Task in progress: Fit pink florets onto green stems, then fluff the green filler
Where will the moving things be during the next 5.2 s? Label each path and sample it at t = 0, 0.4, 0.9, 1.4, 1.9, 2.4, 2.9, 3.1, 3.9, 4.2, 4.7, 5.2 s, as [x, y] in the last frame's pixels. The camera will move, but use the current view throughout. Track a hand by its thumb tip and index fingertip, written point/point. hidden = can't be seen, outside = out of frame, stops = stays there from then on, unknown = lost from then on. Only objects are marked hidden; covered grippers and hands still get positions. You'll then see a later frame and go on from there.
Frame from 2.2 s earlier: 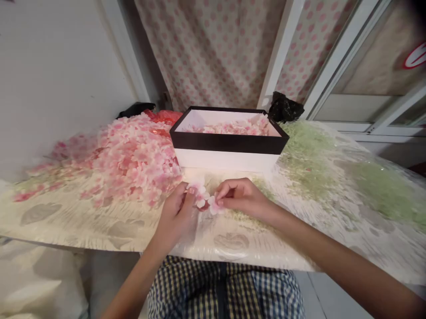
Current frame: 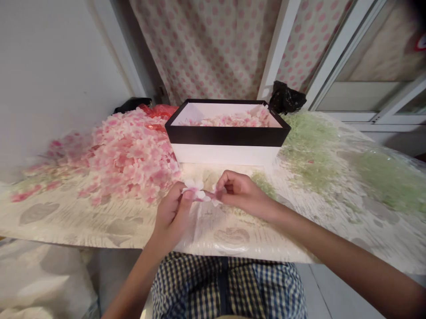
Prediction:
pink and white floret: [217, 197] [225, 192] [214, 198] [216, 201] [254, 155] [262, 169] [216, 166] [226, 158] [221, 213] [220, 219] [222, 223] [223, 225]
pink and white floret: [195, 191] [200, 191] [209, 212] [212, 218] [221, 219] [221, 217] [220, 216] hidden hidden hidden hidden hidden
left hand: [190, 190]/[195, 199] [195, 187]/[196, 203] [211, 201]/[210, 216] [214, 207]/[213, 221] [194, 187]/[194, 208] [220, 219]/[220, 223] [221, 220]/[220, 226] [193, 191]/[196, 193] [210, 206]/[212, 211] [217, 217]/[221, 219] [223, 224]/[227, 228] [223, 227]/[226, 232]
right hand: [215, 200]/[218, 192] [222, 195]/[227, 193] [214, 203]/[219, 203] [213, 206]/[216, 202] [254, 155]/[262, 156] [264, 170]/[266, 169] [219, 168]/[217, 168] [227, 160]/[231, 159] [225, 217]/[227, 215] [220, 220]/[223, 222] [221, 224]/[230, 226] [225, 231]/[232, 230]

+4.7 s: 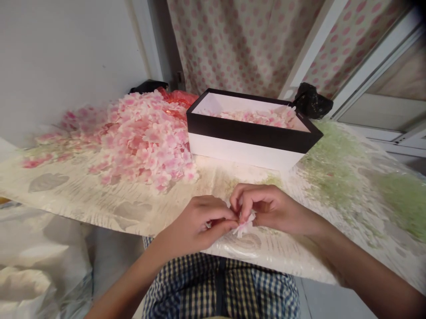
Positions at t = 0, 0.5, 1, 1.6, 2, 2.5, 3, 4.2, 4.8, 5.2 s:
pink and white floret: [244, 224] [246, 227] [241, 200] [238, 206] [230, 210] [221, 214] stops
pink and white floret: hidden hidden hidden hidden hidden hidden hidden [225, 195] [235, 200] [241, 189]
left hand: [239, 225]/[242, 230] [239, 228]/[241, 234] [223, 201]/[239, 198] [217, 185]/[223, 199] [219, 185]/[228, 190] [221, 202]/[215, 180] [184, 181]/[190, 175] [224, 198]/[224, 183] [232, 214]/[242, 206] [160, 165]/[167, 160]
right hand: [241, 224]/[250, 229] [242, 233]/[251, 233] [240, 205]/[248, 200] [236, 209]/[241, 203] [241, 192]/[234, 187] [245, 185]/[247, 190] [250, 182]/[236, 180] [235, 203]/[235, 207] [238, 205]/[234, 200] [244, 186]/[237, 188]

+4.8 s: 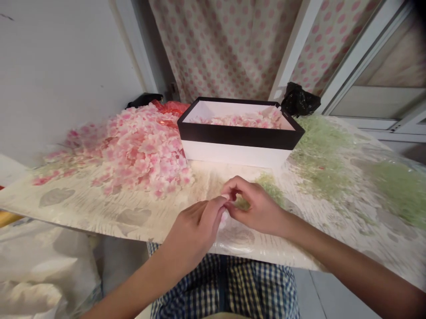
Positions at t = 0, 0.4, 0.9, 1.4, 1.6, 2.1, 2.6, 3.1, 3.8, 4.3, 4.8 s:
pink and white floret: [226, 199] [232, 189] [220, 211] [222, 208] [226, 206] [228, 191] [228, 192] [231, 221] [232, 235] [233, 243] [211, 188]
left hand: [223, 213]/[231, 205] [157, 173]/[163, 167] [207, 195]/[208, 191] [217, 208]/[220, 206] [217, 210]/[224, 210] [208, 208]/[215, 207] [204, 221]/[205, 226] [211, 216]/[213, 220] [216, 235]/[221, 240] [223, 238]/[225, 246] [208, 193]/[212, 206]
right hand: [229, 205]/[224, 200] [234, 186]/[228, 189] [226, 207]/[223, 215] [228, 207]/[228, 213] [228, 206]/[223, 202] [230, 190]/[226, 191] [231, 193]/[225, 194] [228, 221]/[230, 221] [227, 232]/[230, 244] [226, 231]/[230, 245] [231, 188]/[226, 186]

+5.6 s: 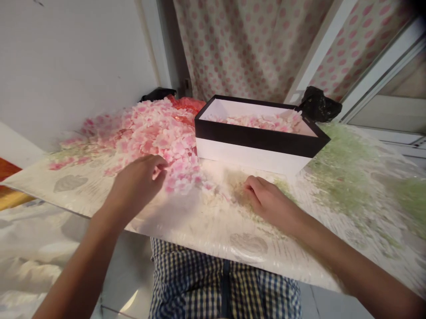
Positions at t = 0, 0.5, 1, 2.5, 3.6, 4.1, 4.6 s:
pink and white floret: hidden hidden hidden [226, 197] [235, 207] [244, 195] [242, 199]
left hand: [164, 171]/[167, 169] [166, 158]/[168, 154] [165, 154]/[167, 154] [218, 196]/[227, 202] [235, 210]/[236, 195] [166, 163]/[170, 163] [183, 162]/[178, 155]
right hand: [250, 190]/[250, 196] [246, 185]/[248, 189] [252, 180]/[248, 181] [245, 200]/[245, 199] [240, 210]/[245, 212] [252, 194]/[243, 196] [250, 196]/[238, 199]

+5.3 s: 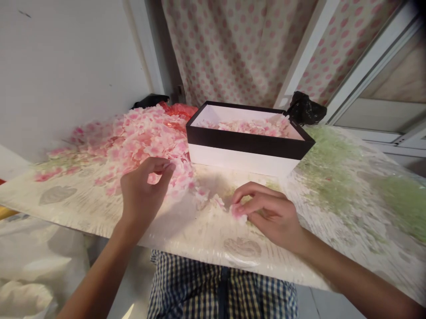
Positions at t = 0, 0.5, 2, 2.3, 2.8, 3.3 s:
pink and white floret: [238, 213] [239, 223] [241, 195] [241, 196] [242, 219] [241, 240]
pink and white floret: [170, 167] [223, 204] hidden hidden hidden hidden
left hand: [170, 166]/[168, 166] [215, 206]/[222, 203] [206, 205]/[206, 204] [204, 200]/[199, 205] [222, 212]/[224, 215] [224, 236]/[230, 247]
right hand: [243, 207]/[238, 219] [246, 217]/[242, 231] [244, 194]/[240, 195] [241, 195]/[238, 196] [241, 216]/[238, 216] [239, 231]/[238, 243]

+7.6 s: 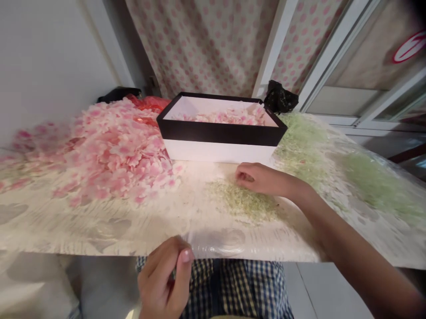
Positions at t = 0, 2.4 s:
left hand: [185, 251]/[189, 265] [114, 152]/[130, 150]
right hand: [241, 181]/[241, 184] [235, 186]/[242, 194]

